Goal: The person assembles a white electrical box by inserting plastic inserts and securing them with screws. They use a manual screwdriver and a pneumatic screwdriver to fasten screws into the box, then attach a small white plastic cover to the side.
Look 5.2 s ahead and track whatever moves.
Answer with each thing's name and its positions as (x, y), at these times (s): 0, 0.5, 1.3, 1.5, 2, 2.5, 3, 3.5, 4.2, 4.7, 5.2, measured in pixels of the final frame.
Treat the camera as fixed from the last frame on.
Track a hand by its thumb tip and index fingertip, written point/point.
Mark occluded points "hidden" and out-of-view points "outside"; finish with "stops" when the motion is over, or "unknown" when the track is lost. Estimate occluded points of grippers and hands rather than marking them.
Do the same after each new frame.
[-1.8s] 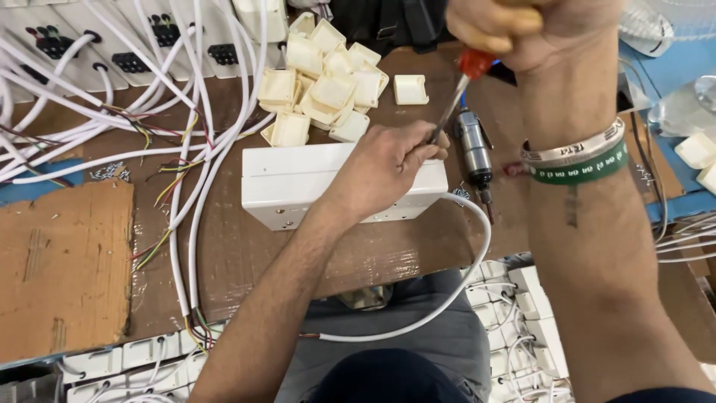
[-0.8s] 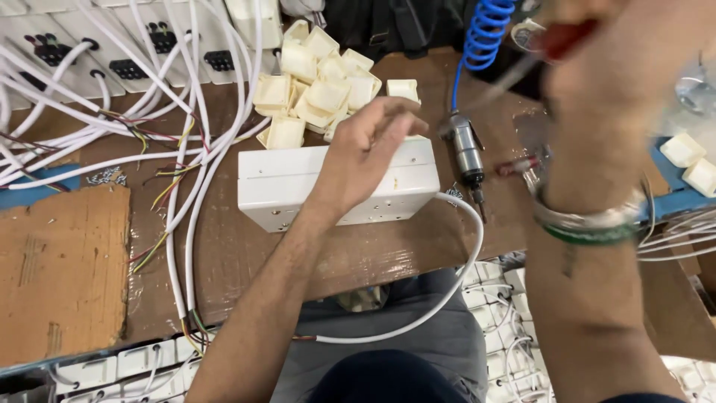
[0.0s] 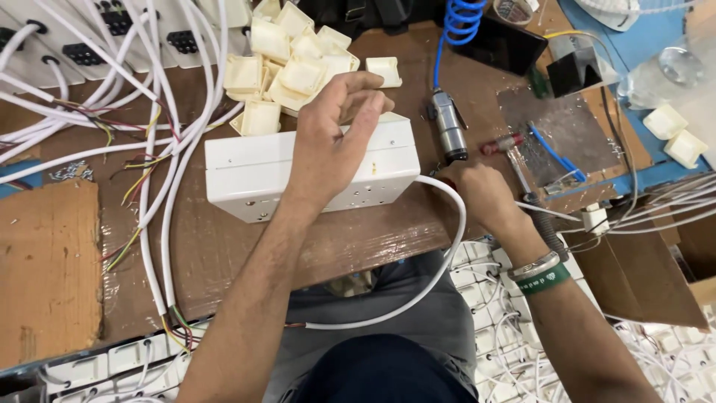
white electrical box with cable: (311, 171) (311, 171) (311, 171) (311, 171) (311, 171) (311, 171) (311, 171) (311, 171) (298, 174) stops
red-handled screwdriver: hidden hidden hidden (444, 189) (451, 191) (449, 190) (479, 155) (406, 147) (234, 128) (243, 135) (241, 140)
left hand: (380, 107)/(380, 84) (377, 105)/(378, 83) (377, 108)/(380, 87) (372, 106)/(373, 85) (368, 103)/(372, 87) (365, 106)/(368, 86) (351, 102)/(352, 81) (215, 155)/(209, 136) (173, 170)/(201, 144) (174, 164)/(205, 141) (177, 163)/(208, 140)
right hand: (445, 191)/(440, 184) (440, 194)/(449, 187) (438, 192)/(445, 182) (437, 198)/(444, 179) (442, 199)/(448, 183) (443, 198)/(452, 188) (469, 170)/(470, 152) (410, 113)/(399, 101) (231, 157)/(228, 160) (241, 168)/(232, 162) (239, 163)/(224, 163)

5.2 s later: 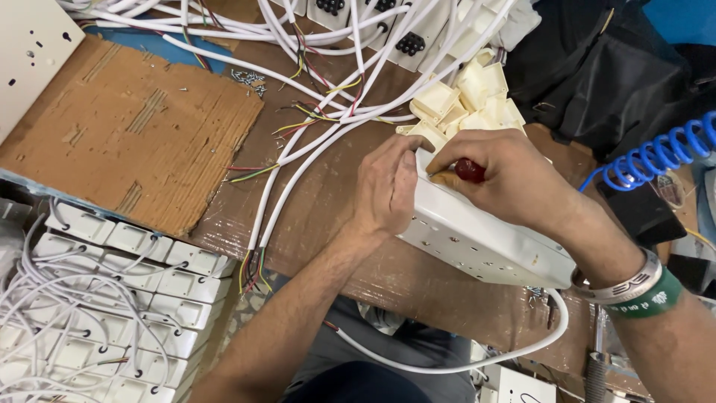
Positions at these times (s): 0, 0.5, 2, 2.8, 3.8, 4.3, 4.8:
red-handled screwdriver: (468, 170) (460, 171) (599, 84) (554, 98) (537, 97) hidden hidden
left hand: (407, 153)/(432, 147) (407, 154)/(432, 148) (413, 170)/(425, 141) (431, 181)/(428, 168) (451, 162)/(451, 144) (474, 153)/(469, 144) (468, 162)/(466, 151)
right hand: (444, 184)/(436, 177) (441, 182)/(439, 174) outside outside/(709, 46) outside/(624, 49) unknown

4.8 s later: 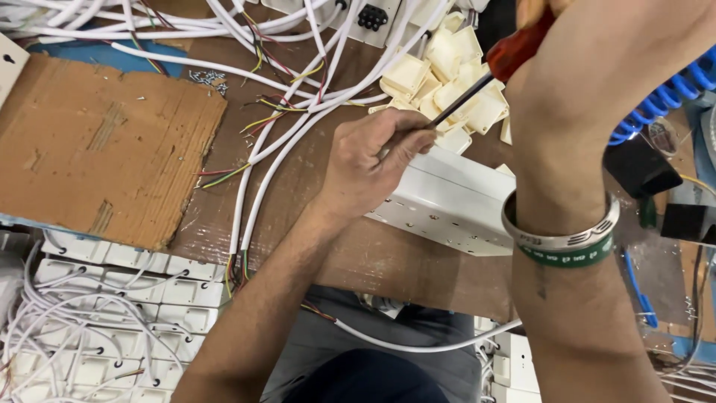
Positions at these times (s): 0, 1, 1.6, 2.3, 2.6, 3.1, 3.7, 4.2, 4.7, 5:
white electrical box with cable: (453, 199) (453, 199) (453, 199) (464, 208) (470, 215) (458, 195) (459, 201) (459, 205) (462, 200) (447, 191)
red-handled screwdriver: hidden (453, 76) (464, 82) (678, 293) (628, 264) (576, 252) stops
silver pneumatic screwdriver with blue coiled hose: (562, 209) (562, 209) (562, 209) (562, 209) (562, 209) (585, 204) outside outside outside outside
left hand: (432, 139)/(429, 127) (424, 129)/(428, 122) (414, 140)/(421, 128) (426, 150)/(430, 141) (429, 139)/(429, 141) (399, 121)/(405, 111) (395, 125)/(401, 122) (397, 131)/(403, 125) (394, 124)/(401, 124) (371, 137)/(387, 119)

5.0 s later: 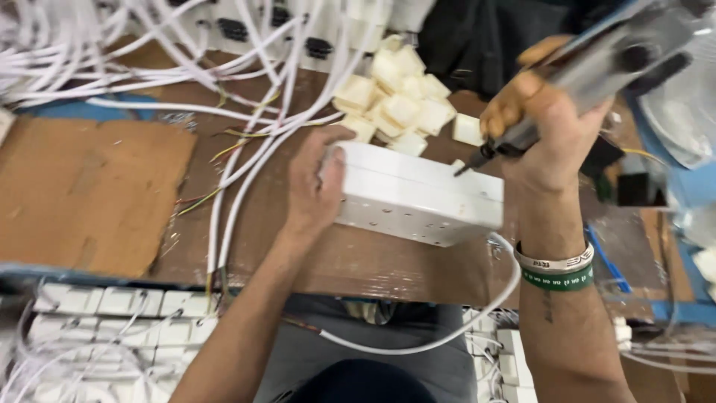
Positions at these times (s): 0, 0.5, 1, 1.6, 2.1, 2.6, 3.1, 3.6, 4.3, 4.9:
silver pneumatic screwdriver with blue coiled hose: (582, 81) (419, 42) (409, 54) (432, 68) (445, 58) (428, 56) (423, 53) (416, 53) (406, 58) (400, 61)
left hand: (341, 155)/(352, 137) (341, 158)/(353, 144) (443, 82)/outside (455, 98)/outside (349, 107)/(366, 89) (350, 176)/(359, 162) (341, 160)/(354, 153) stops
right hand: (515, 88)/(519, 62) (384, 50)/(385, 24) (387, 94)/(436, 44) (410, 101)/(427, 102) (395, 67)/(390, 44) (388, 71)/(379, 45) (378, 82)/(376, 57) (377, 90)/(375, 66) (368, 95)/(375, 76) (363, 100)/(374, 82)

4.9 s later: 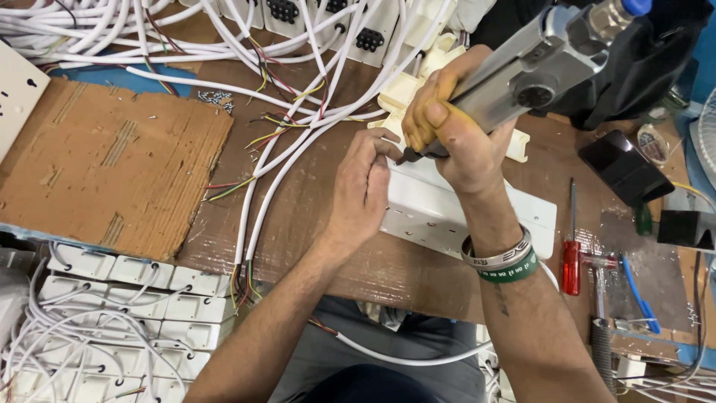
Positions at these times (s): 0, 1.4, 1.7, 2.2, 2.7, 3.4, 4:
white electrical box with cable: (450, 207) (447, 207) (449, 207) (448, 209) (448, 211) (462, 224) (474, 239)
silver pneumatic screwdriver with blue coiled hose: (509, 81) (498, 83) (502, 82) (497, 78) (497, 76) (481, 79) (630, 188)
left hand: (379, 167)/(398, 161) (378, 167)/(397, 157) (378, 166)/(397, 157) (379, 167)/(397, 157) (378, 167)/(398, 158) (378, 169)/(397, 144) (384, 195)/(392, 163)
right hand: (429, 110)/(444, 91) (419, 111)/(434, 83) (425, 109)/(440, 84) (424, 109)/(432, 81) (424, 107)/(439, 85) (420, 93)/(422, 65) (593, 188)/(613, 183)

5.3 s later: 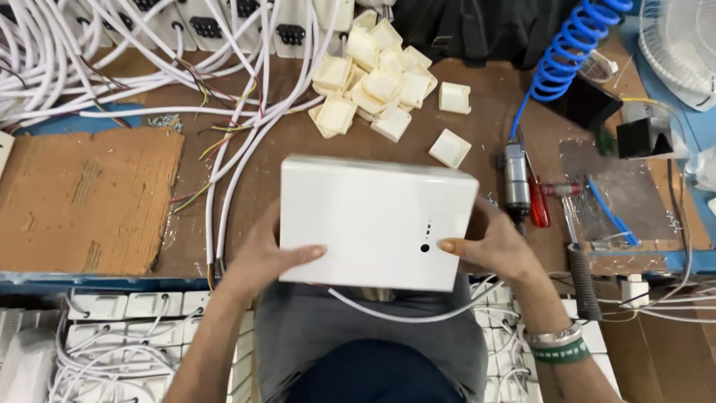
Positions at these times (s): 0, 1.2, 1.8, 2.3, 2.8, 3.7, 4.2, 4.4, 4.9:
white electrical box with cable: (376, 224) (372, 194) (372, 194) (381, 201) (387, 194) (363, 198) stops
red-faced mallet with black grip: (573, 233) (573, 233) (573, 233) (573, 233) (573, 233) (585, 253) (482, 253) (492, 252) (478, 255)
left hand: (327, 256)/(299, 205) (434, 243)/(427, 169) (439, 239)/(425, 170) (355, 182)/(327, 152) (346, 165)/(329, 151) (449, 241)/(409, 166) stops
right hand: (431, 254)/(447, 204) (490, 191)/(460, 176) (482, 184)/(458, 177) (471, 188)/(454, 171) (469, 186)/(452, 171) (546, 255)/(554, 264) (468, 255)/(459, 277) (467, 253)/(458, 272) (460, 255)/(452, 271)

